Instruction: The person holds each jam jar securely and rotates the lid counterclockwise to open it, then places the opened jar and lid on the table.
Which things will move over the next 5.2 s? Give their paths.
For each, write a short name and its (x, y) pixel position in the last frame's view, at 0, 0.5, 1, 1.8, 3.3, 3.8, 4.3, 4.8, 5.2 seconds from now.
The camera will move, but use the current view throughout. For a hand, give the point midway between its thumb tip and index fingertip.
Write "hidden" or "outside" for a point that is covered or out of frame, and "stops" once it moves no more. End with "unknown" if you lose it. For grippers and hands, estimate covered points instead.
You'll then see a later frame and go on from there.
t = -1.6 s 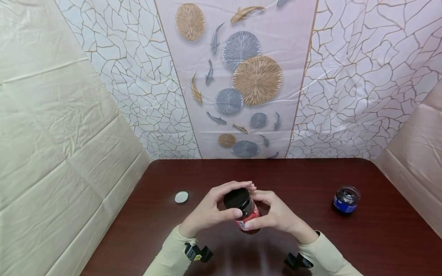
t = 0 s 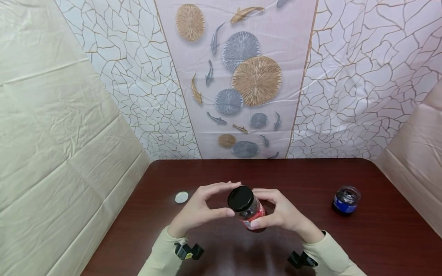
black jar lid with white inside: (240, 198) (235, 204) (236, 205) (237, 207) (226, 181) (221, 172) (215, 168) (206, 163) (196, 160)
left hand: (241, 197) (247, 204) (246, 206) (245, 210) (234, 181) (228, 174) (222, 170) (212, 165) (201, 161)

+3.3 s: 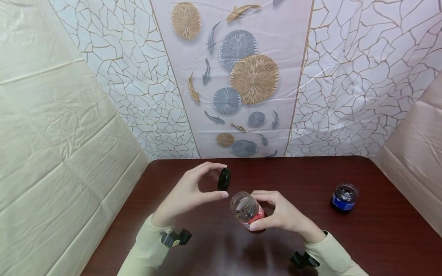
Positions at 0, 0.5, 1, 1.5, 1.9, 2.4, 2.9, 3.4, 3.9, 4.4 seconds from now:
glass jam jar with red label: (247, 212) (249, 210) (251, 209) (252, 208) (253, 206) (253, 205) (255, 202) (259, 198) (262, 195) (265, 193)
black jar lid with white inside: (224, 180) (218, 172) (213, 167) (203, 162) (193, 160) (174, 160) (163, 160) (159, 162) (157, 166) (158, 171)
left hand: (232, 181) (225, 173) (219, 169) (209, 164) (198, 161) (181, 159) (170, 158) (166, 161) (163, 164) (163, 169)
right hand: (250, 214) (252, 213) (254, 212) (254, 210) (255, 209) (256, 208) (257, 205) (260, 200) (263, 196) (266, 194)

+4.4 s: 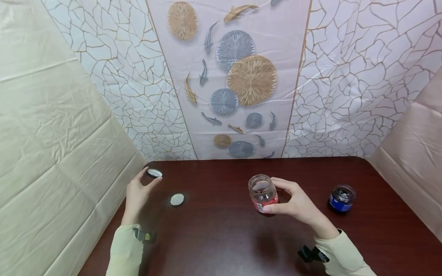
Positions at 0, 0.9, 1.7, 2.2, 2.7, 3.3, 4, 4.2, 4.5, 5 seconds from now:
glass jam jar with red label: (263, 195) (265, 193) (265, 192) (265, 193) (264, 193) (265, 192) (270, 189) (274, 187) (284, 183) (306, 177)
black jar lid with white inside: (154, 173) (157, 187) (158, 192) (159, 193) stops
left hand: (159, 171) (162, 184) (164, 190) (164, 192) stops
right hand: (264, 196) (266, 192) (266, 191) (266, 193) (265, 193) (266, 192) (271, 189) (276, 187) (285, 183) (306, 177)

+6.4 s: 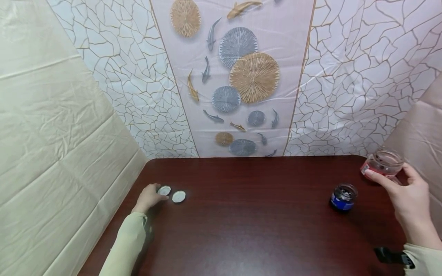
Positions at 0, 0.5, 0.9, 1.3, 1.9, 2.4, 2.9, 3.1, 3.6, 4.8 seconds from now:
glass jam jar with red label: (382, 166) (384, 170) (381, 174) (375, 179) (369, 184) (366, 186) (367, 186) (367, 187) (366, 186) hidden
right hand: (376, 166) (380, 168) (376, 172) (373, 177) (371, 182) stops

